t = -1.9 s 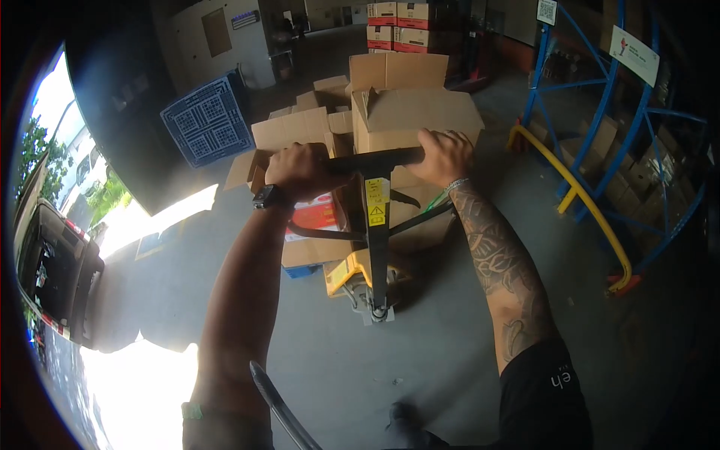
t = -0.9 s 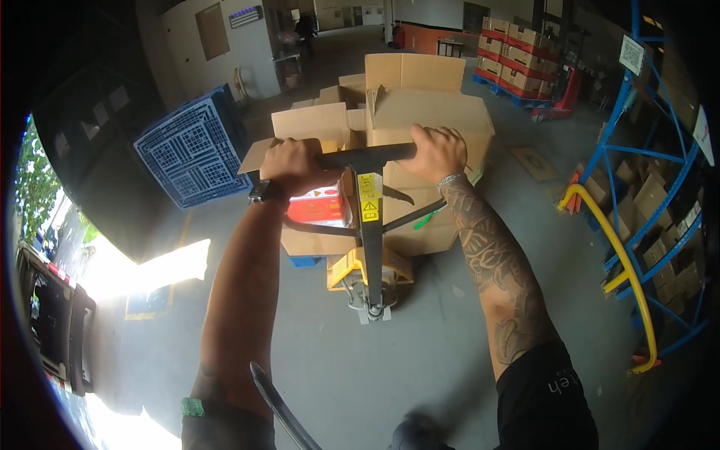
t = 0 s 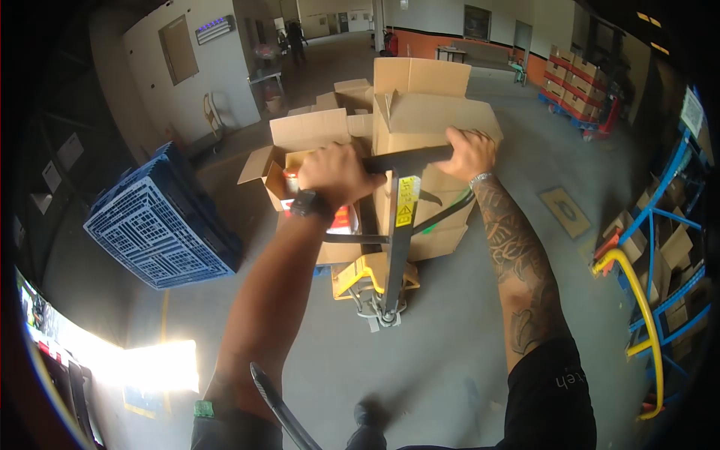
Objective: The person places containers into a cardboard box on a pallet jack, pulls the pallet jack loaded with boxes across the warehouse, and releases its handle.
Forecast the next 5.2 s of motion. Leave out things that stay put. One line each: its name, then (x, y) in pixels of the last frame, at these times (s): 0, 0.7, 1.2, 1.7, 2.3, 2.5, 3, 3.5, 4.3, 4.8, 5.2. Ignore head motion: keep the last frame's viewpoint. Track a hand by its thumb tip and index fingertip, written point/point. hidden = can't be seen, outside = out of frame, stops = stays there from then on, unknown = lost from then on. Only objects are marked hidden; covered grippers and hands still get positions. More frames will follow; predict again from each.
yellow pallet jack loaded with cardboard boxes: (377, 268) (355, 202) (357, 159) (359, 147) (348, 131) (357, 125) (358, 108) (370, 87) (360, 70) (356, 64) (353, 61)
left hand: (373, 178)/(344, 164) (331, 142)/(316, 135) (330, 108)/(319, 103) (341, 104)/(330, 100) (336, 97)/(328, 93) (351, 91)/(343, 89) (351, 82)/(345, 80) (355, 70)/(348, 69) (349, 59)/(344, 58) (349, 52)/(344, 52) (349, 50)/(344, 50)
right hand: (430, 159)/(447, 138) (376, 130)/(390, 118) (366, 101)/(380, 92) (374, 99)/(384, 90) (365, 93)/(373, 86) (377, 89)/(385, 83) (374, 79)/(382, 75) (373, 69)/(379, 65) (363, 57)/(368, 54) (361, 51)/(366, 48) (361, 50)/(364, 47)

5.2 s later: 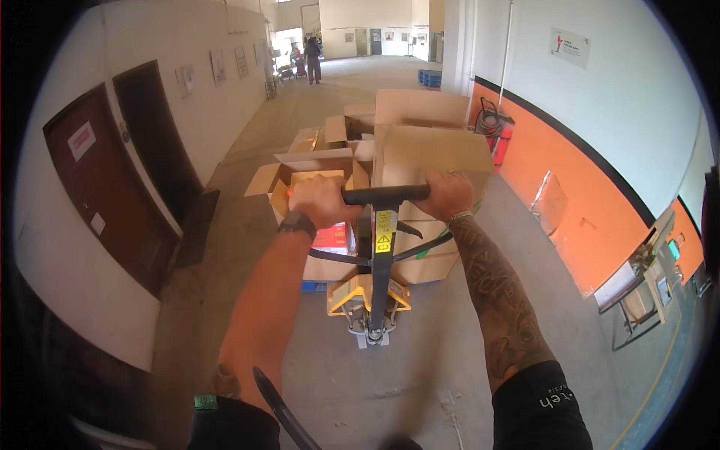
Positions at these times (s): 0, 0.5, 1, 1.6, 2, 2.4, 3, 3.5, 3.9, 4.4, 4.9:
yellow pallet jack loaded with cardboard boxes: (369, 287) (321, 176) (333, 105) (333, 76) (334, 67) (339, 57) (343, 48) (340, 35) (343, 33) (344, 30) (348, 26)
left hand: (357, 207)/(337, 194) (302, 132)/(291, 128) (330, 72)/(320, 72) (327, 52)/(317, 56) (330, 42)/(323, 45) (337, 33)/(330, 37) (331, 36)/(326, 38) (335, 25)/(330, 27) (332, 23)/(328, 25) (335, 21)/(331, 22) (342, 18)/(339, 19)
right hand: (411, 193)/(430, 181) (340, 122)/(352, 115) (359, 70)/(368, 65) (344, 53)/(352, 50) (345, 45)/(352, 41) (351, 37)/(357, 33) (343, 37)/(346, 35) (344, 27)/(348, 24) (342, 24)/(344, 22) (343, 21)/(345, 19) (349, 18)/(352, 17)

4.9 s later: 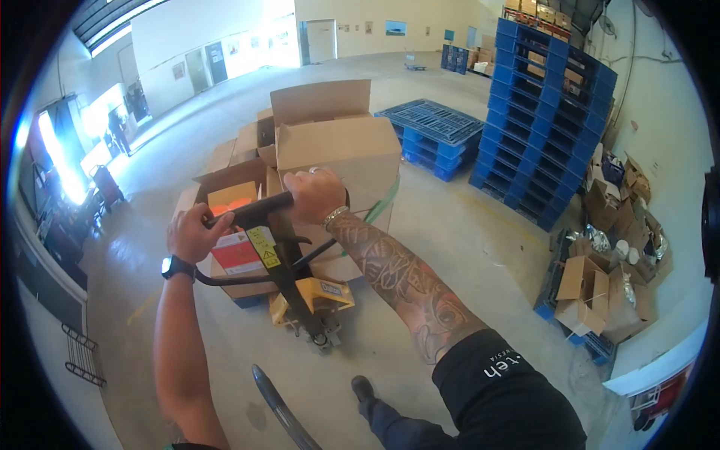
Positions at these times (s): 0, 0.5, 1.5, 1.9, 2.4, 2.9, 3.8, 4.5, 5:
yellow pallet jack loaded with cardboard boxes: (309, 296) (271, 197) (249, 117) (245, 97) (244, 82) (249, 77) (258, 65) (267, 61) (275, 59)
left hand: (230, 218)/(209, 227) (224, 152)/(210, 158) (225, 95)/(217, 99) (230, 78)/(224, 81) (236, 65)/(230, 68) (238, 64)/(233, 66) (251, 56)/(247, 57) (266, 51)/(263, 53) (272, 51)/(269, 52)
right hand: (279, 203)/(292, 191) (255, 143)/(264, 136) (244, 91)/(247, 87) (246, 76)/(250, 73) (249, 65)/(253, 63) (248, 64)/(251, 61) (261, 56)/(263, 54) (274, 52)/(276, 50) (280, 51)/(282, 49)

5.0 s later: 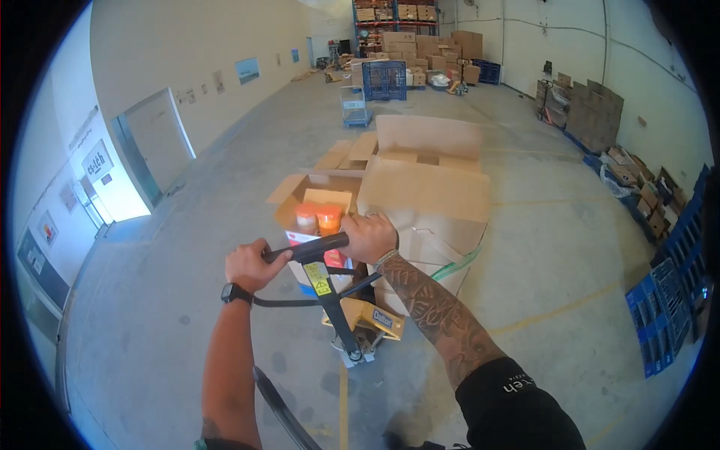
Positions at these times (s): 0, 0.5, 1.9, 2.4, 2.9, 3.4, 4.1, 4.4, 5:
yellow pallet jack loaded with cardboard boxes: (362, 316) (374, 257) (431, 213) (462, 191) (480, 166) (499, 147) (502, 131) (507, 125) (506, 116)
left hand: (289, 254)/(266, 257) (332, 197)/(312, 197) (436, 168)/(426, 163) (466, 151)/(457, 148) (488, 135)/(479, 133) (507, 123)/(499, 122) (506, 113)/(499, 112) (512, 110)/(505, 109) (504, 103)/(499, 101)
right hand: (338, 240)/(351, 230) (375, 199)/(384, 189) (462, 181)/(471, 178) (487, 161)/(495, 162) (505, 143)/(512, 144) (521, 132)/(527, 132) (518, 120)/(522, 119) (523, 117)/(527, 116) (515, 108)/(518, 107)

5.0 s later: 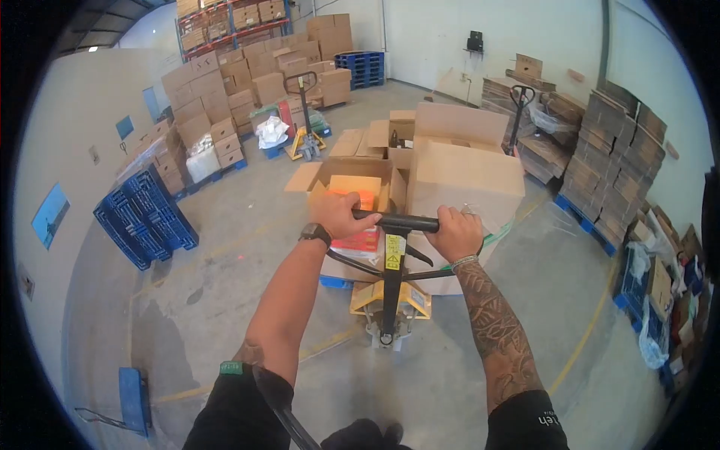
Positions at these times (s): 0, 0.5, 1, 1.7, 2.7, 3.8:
yellow pallet jack loaded with cardboard boxes: (390, 296) (397, 248) (406, 215) (412, 180) (417, 152) (395, 139)
left hand: (376, 217)/(354, 210) (394, 148)/(377, 145) (416, 112)/(401, 111) (424, 88)/(413, 89) (431, 75)/(423, 79) (418, 72)/(412, 74)
right hand: (428, 224)/(444, 221) (432, 156)/(442, 151) (443, 120)/(450, 117) (443, 96)/(449, 93) (446, 85)/(450, 81) (424, 77)/(423, 75)

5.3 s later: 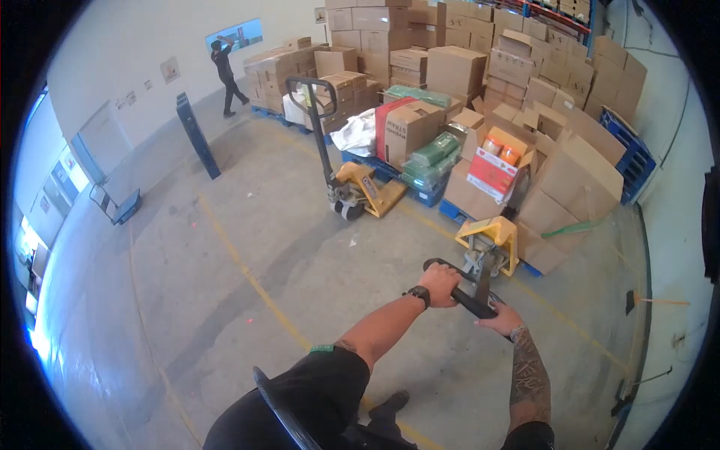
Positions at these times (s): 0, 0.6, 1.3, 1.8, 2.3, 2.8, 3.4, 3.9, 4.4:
left hand: (453, 304)/(449, 289) (442, 343)/(440, 325) (270, 362)/(271, 352) (271, 237)/(270, 240) (230, 249)/(228, 249) (228, 157)/(226, 161) (231, 164)/(231, 167) (233, 127)/(231, 131) (238, 112)/(236, 116)
right hand: (474, 326)/(487, 303) (472, 352)/(481, 340) (515, 314)/(531, 299) (398, 271)/(415, 265) (243, 102)/(243, 97) (224, 65)/(222, 62) (245, 79)/(245, 79) (298, 121)/(300, 120) (272, 93)/(275, 94)

